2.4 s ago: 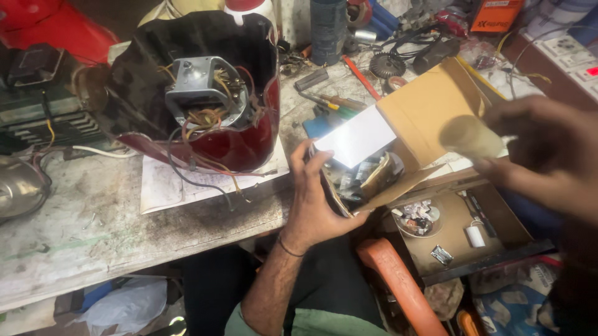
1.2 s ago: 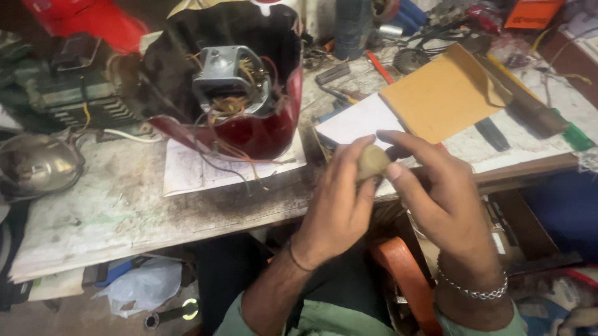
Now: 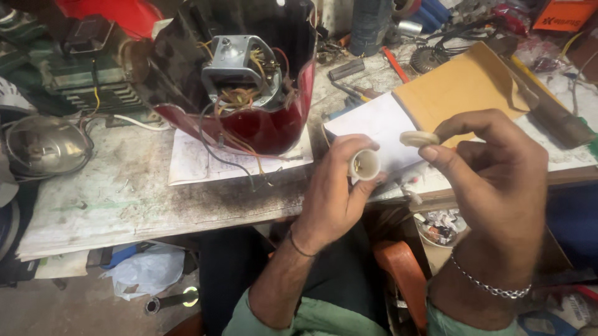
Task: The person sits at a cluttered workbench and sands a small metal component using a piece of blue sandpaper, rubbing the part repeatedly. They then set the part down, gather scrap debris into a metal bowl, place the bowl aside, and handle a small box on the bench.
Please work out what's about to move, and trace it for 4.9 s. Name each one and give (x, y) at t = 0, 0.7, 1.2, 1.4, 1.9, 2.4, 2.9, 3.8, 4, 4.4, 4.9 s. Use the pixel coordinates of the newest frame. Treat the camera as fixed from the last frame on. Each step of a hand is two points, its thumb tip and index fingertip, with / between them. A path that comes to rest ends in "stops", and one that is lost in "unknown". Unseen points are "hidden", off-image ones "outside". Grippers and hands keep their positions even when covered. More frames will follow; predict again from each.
small beige plastic container: (365, 166) (366, 188) (367, 183) (363, 180) (363, 179) (366, 182) (372, 183) (341, 179) (335, 185) (355, 205) (369, 192)
round beige container lid: (420, 139) (384, 176) (381, 170) (377, 166) (376, 167) (378, 168) (370, 167) (357, 165) (354, 171) (383, 196) (393, 192)
left hand: (382, 173)/(370, 138) (375, 188)/(369, 160) (363, 187)/(368, 156) (359, 183)/(363, 154) (353, 185)/(362, 149) (358, 191)/(366, 152) (363, 194)/(367, 155) (362, 178)/(350, 148) (361, 184)/(347, 152) (381, 216)/(372, 162) (384, 213)/(379, 159)
right hand: (430, 153)/(445, 137) (403, 219)/(399, 187) (379, 203)/(374, 184) (379, 201)/(364, 180) (375, 200)/(360, 179) (376, 211)/(368, 180) (376, 206)/(369, 187) (486, 151)/(494, 143) (539, 139)/(550, 132) (409, 234)/(403, 180) (402, 224)/(412, 181)

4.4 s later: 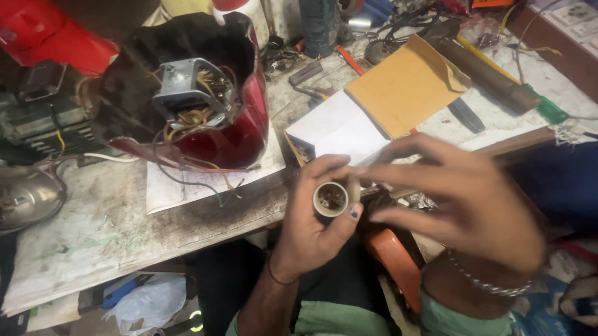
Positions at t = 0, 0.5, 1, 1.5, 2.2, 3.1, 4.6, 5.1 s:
small beige plastic container: (330, 202) (342, 187) (349, 190) (320, 181) (301, 183) (327, 161) hidden hidden
round beige container lid: (353, 189) (361, 183) (353, 177) (322, 168) hidden hidden hidden hidden
left hand: (356, 207)/(340, 158) (360, 204)/(346, 154) (363, 201)/(346, 148) (333, 186)/(318, 155) (316, 166)/(308, 166) (337, 170)/(334, 144) (329, 153)/(288, 115) (329, 155)/(292, 117)
right hand: (382, 220)/(367, 170) (374, 212)/(376, 170) (370, 217)/(355, 166) (331, 211)/(333, 164) (338, 187)/(356, 113) (386, 196)/(392, 177) (439, 105)/(464, 72) (413, 115)/(446, 65)

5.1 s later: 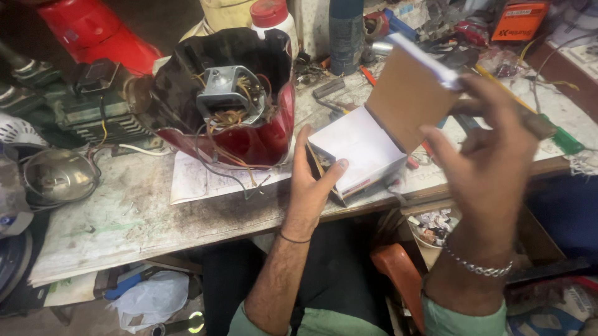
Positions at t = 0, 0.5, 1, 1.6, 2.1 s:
printed cardboard box with flaps: (357, 154) (353, 151) (358, 151) (358, 152) (376, 153)
left hand: (345, 164)/(312, 127) (345, 166)/(307, 127) (322, 162)/(317, 151) (325, 159)/(329, 154) (349, 172)/(325, 135)
right hand: (429, 132)/(463, 87) (361, 148)/(355, 140) (356, 191)/(342, 178) (382, 170)/(409, 140) (404, 174)/(423, 153)

